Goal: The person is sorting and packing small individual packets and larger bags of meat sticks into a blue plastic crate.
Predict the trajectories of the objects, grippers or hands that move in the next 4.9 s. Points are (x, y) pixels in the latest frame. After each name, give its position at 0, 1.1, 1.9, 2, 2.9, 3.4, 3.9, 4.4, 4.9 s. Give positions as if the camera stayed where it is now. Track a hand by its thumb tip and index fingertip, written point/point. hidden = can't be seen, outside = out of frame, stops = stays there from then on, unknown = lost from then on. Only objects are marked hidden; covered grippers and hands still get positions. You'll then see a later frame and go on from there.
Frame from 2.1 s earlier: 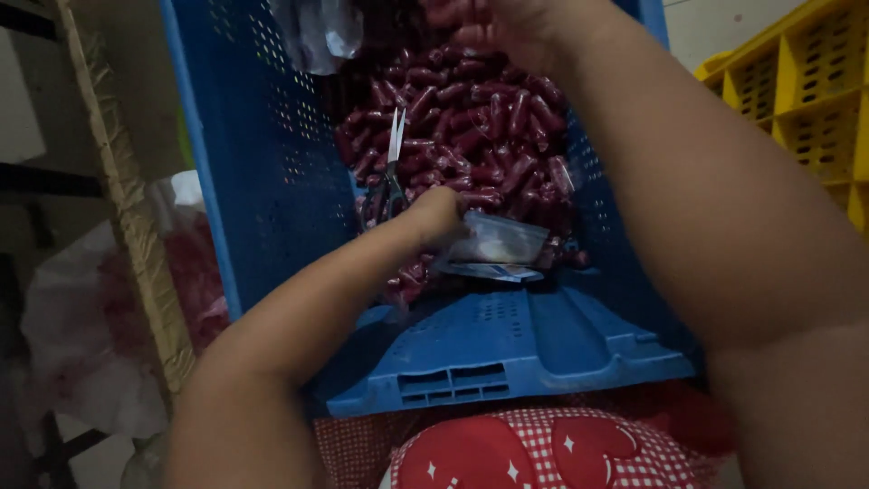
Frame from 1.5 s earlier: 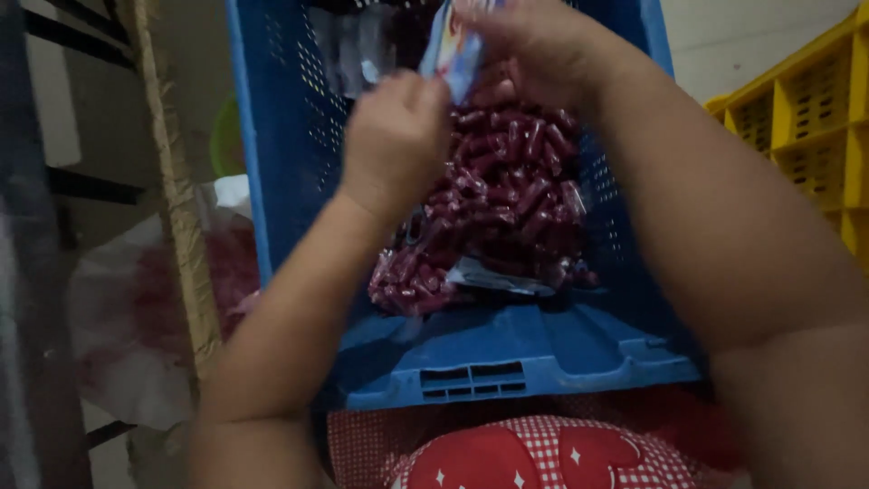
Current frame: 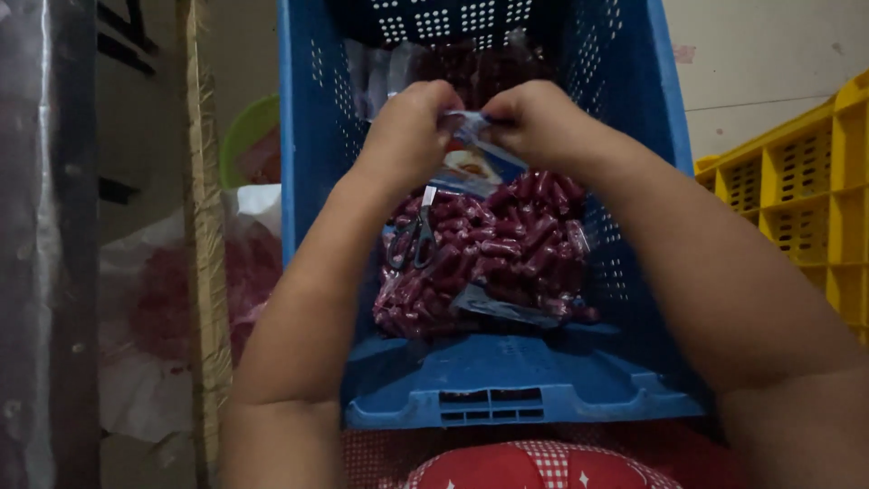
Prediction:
printed clear plastic pouch: (472, 156) (541, 81) (528, 107) (527, 108) (486, 41) (513, 45) (518, 27) (519, 15) outside
wrapped red meat stick: hidden (454, 149) (496, 84) (513, 101) (484, 68) (522, 95) (538, 84) (528, 79) (537, 65)
left hand: (450, 119)/(455, 114) (470, 153)/(471, 140) (483, 93)/(478, 82) (511, 108)/(506, 102) (504, 88)/(494, 69) (503, 98)/(500, 97) (436, 52)/(401, 52) (463, 156)/(449, 135) (410, 61)/(399, 44)
right hand: (484, 139)/(478, 136) (569, 46)/(556, 9) (533, 50)/(521, 29) (523, 56)/(507, 40) (523, 48)/(510, 62) (531, 69)/(530, 63) (544, 56)/(533, 37) outside outside

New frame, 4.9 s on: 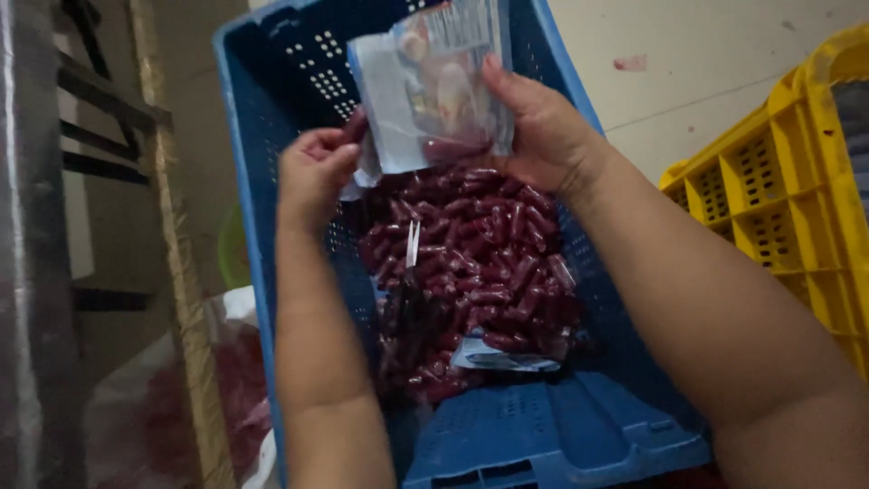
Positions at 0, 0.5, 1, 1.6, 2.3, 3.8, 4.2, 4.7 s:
printed clear plastic pouch: (432, 88) (422, 116) (449, 103) (445, 92) (441, 91) (447, 94) (444, 98) (442, 132)
wrapped red meat stick: (456, 147) (444, 170) (480, 150) (467, 154) (463, 152) (469, 156) (463, 158) hidden
wrapped red meat stick: (352, 129) (414, 134) (458, 130) (472, 124) (466, 123) (471, 132) (465, 137) hidden
wrapped red meat stick: hidden hidden hidden hidden (380, 106) (472, 104) (467, 107) hidden
wrapped red meat stick: hidden hidden hidden hidden hidden (460, 187) (360, 118) (425, 122)
left hand: (357, 150)/(344, 136) (403, 161)/(396, 147) (405, 149)/(387, 155) (404, 118)/(402, 107) (374, 109)/(361, 99) (469, 196)/(461, 188) (354, 136)/(345, 121) (427, 125)/(416, 129)
right hand: (485, 62)/(442, 71) (451, 102)/(425, 106) (458, 102)/(449, 97) (504, 48)/(452, 61) (495, 47)/(445, 65) (503, 38)/(460, 58) (498, 40)/(455, 64) (451, 96)/(450, 97)

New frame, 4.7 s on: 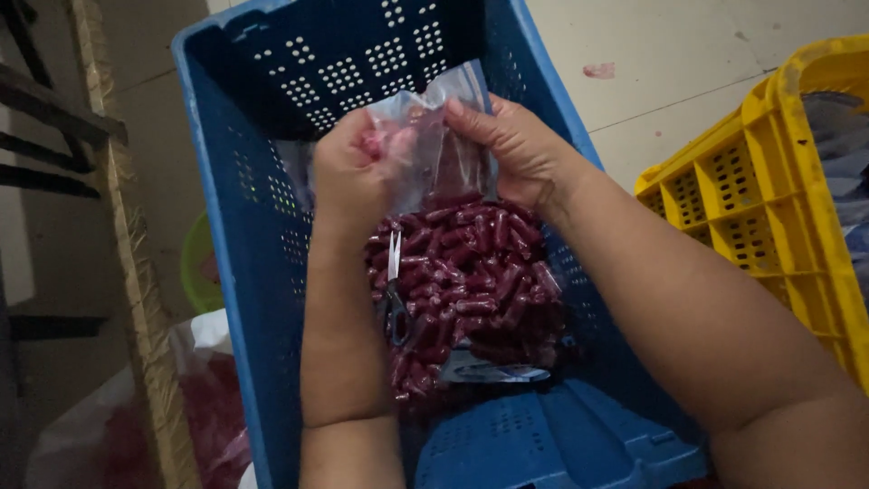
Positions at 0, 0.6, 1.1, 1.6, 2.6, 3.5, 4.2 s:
printed clear plastic pouch: (432, 143) (441, 129) (432, 127) (441, 129) (452, 115) (444, 109) (446, 126)
wrapped red meat stick: (414, 133) (423, 128) (417, 126) (445, 115) (467, 95) (466, 85) hidden
wrapped red meat stick: hidden hidden hidden hidden hidden (323, 113) (458, 80)
left hand: (416, 136)/(405, 140) (443, 124)/(431, 120) (382, 128)/(384, 145) (393, 141)/(372, 141) (382, 145)/(353, 122) (320, 117)/(305, 91) (450, 121)/(428, 125)
right hand: (441, 106)/(439, 106) (454, 96)/(437, 96) (463, 96)/(428, 106) (456, 116)/(433, 106) (455, 101)/(444, 90) (533, 26)/(436, 61) (442, 107)/(440, 104)

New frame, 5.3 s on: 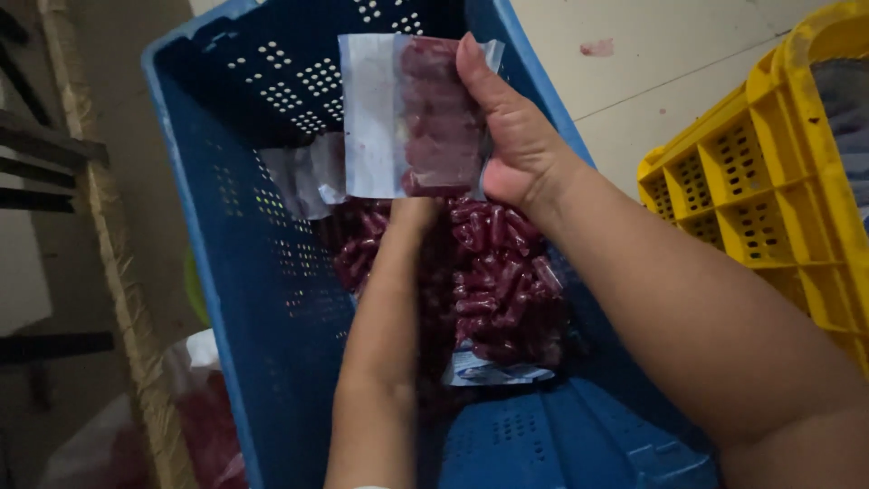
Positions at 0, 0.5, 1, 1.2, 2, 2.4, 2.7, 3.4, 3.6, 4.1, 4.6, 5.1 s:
printed clear plastic pouch: (414, 117) (417, 194) (375, 272) (332, 370) (370, 375) (367, 318) (356, 177) (351, 228) (351, 228) (351, 228) (351, 228) hidden
printed clear plastic pouch: hidden hidden hidden hidden hidden hidden (494, 387) (496, 390) (503, 397) (454, 328) (389, 293) (329, 227)
stack of empty plastic pouches: (497, 369) (497, 369) (497, 369) (497, 369) (497, 369) (497, 369) (497, 369) (497, 369) (497, 369) (455, 366) outside outside
wrapped red meat stick: (432, 54) (412, 80) hidden hidden hidden hidden hidden hidden hidden hidden hidden hidden
wrapped red meat stick: hidden (317, 182) (348, 283) (283, 292) hidden hidden hidden hidden hidden hidden hidden hidden
left hand: (385, 150)/(381, 141) (340, 202)/(337, 188) (370, 289)/(361, 275) (312, 289)/(299, 281) (235, 325)/(203, 302) (382, 191)/(374, 180) (358, 125)/(350, 127) (486, 385)/(484, 363) (485, 396)/(488, 373) (431, 300)/(442, 294) (383, 249)/(393, 238) (296, 209)/(302, 199)
right hand: (462, 45)/(426, 63) (448, 58)/(396, 84) (431, 103)/(400, 121) (431, 148)/(392, 162) (482, 158)/(438, 134) (430, 158)/(396, 171) (473, 124)/(481, 102) (437, 191)/(433, 178) (437, 196)/(428, 188) (405, 228)/(399, 194) (406, 294)/(400, 230) (408, 274)/(420, 279)

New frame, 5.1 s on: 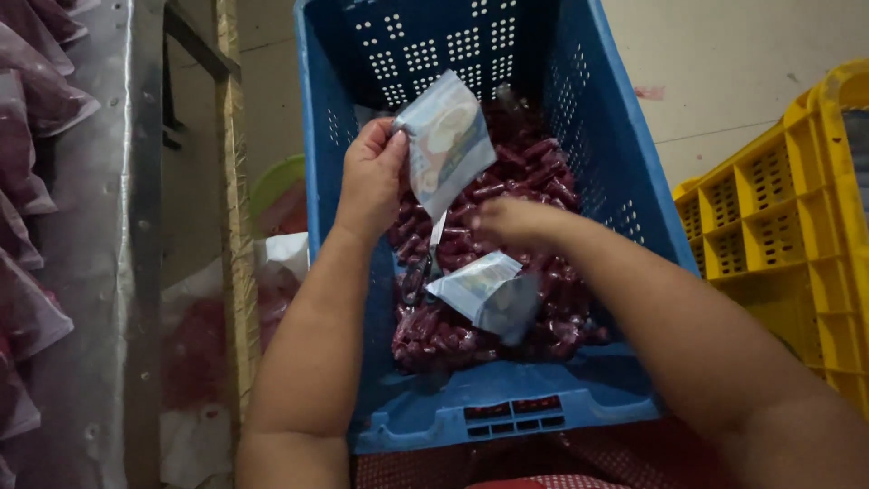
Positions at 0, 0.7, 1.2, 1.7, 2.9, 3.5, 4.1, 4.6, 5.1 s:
printed clear plastic pouch: (445, 143) (502, 180) (490, 161) (521, 147) (546, 142) (545, 160) (538, 152) (537, 101) (542, 107)
wrapped red meat stick: hidden hidden hidden hidden (457, 135) (534, 152) (532, 146) (522, 115) (545, 132)
left hand: (407, 136)/(415, 128) (458, 187)/(473, 174) (447, 182)/(444, 142) (513, 154)/(506, 142) (463, 145)/(458, 141) (529, 159)/(535, 156) (521, 147)/(516, 137) (517, 119)/(504, 121) (520, 126)/(501, 135)
right hand: (472, 223)/(477, 235) (511, 152)/(491, 168) (507, 154)/(515, 156) (506, 142)/(514, 134) (559, 113)/(548, 91) (543, 119)/(533, 109) (537, 114)/(523, 109) (596, 64)/(522, 83) (577, 90)/(533, 88)

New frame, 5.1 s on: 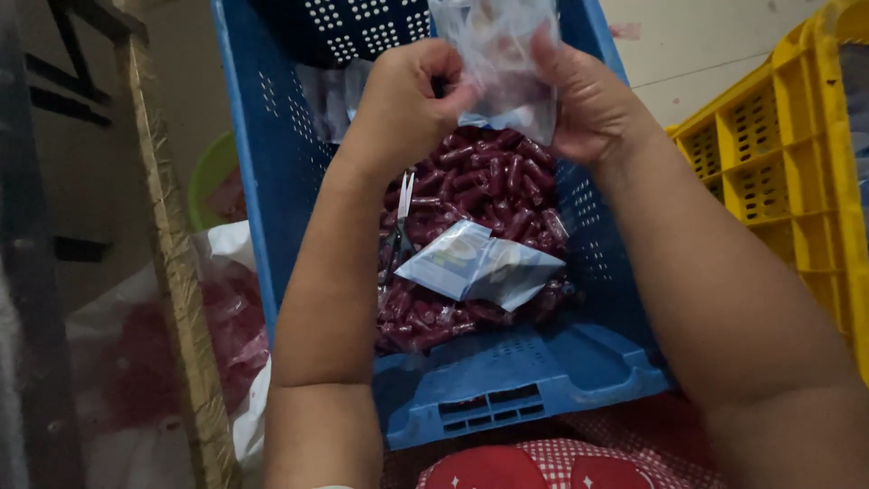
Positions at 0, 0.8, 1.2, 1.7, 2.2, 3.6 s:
printed clear plastic pouch: (497, 65) (502, 80) (512, 54) (506, 58) (496, 83) (499, 74)
wrapped red meat stick: (505, 92) (510, 88) (515, 84) (510, 95) (506, 126) (514, 111)
wrapped red meat stick: hidden hidden (407, 141) (440, 59) (477, 81) (522, 80)
left hand: (476, 86)/(455, 99) (414, 206)/(419, 195) (423, 151)/(409, 152) (442, 78)/(429, 56) (493, 92)/(475, 79) (442, 177)/(433, 178)
right hand: (538, 41)/(489, 39) (542, 20)/(499, 8) outside/(514, 2) (552, 9)/(509, 17) (508, 57)/(493, 64) (569, 13)/(505, 23)

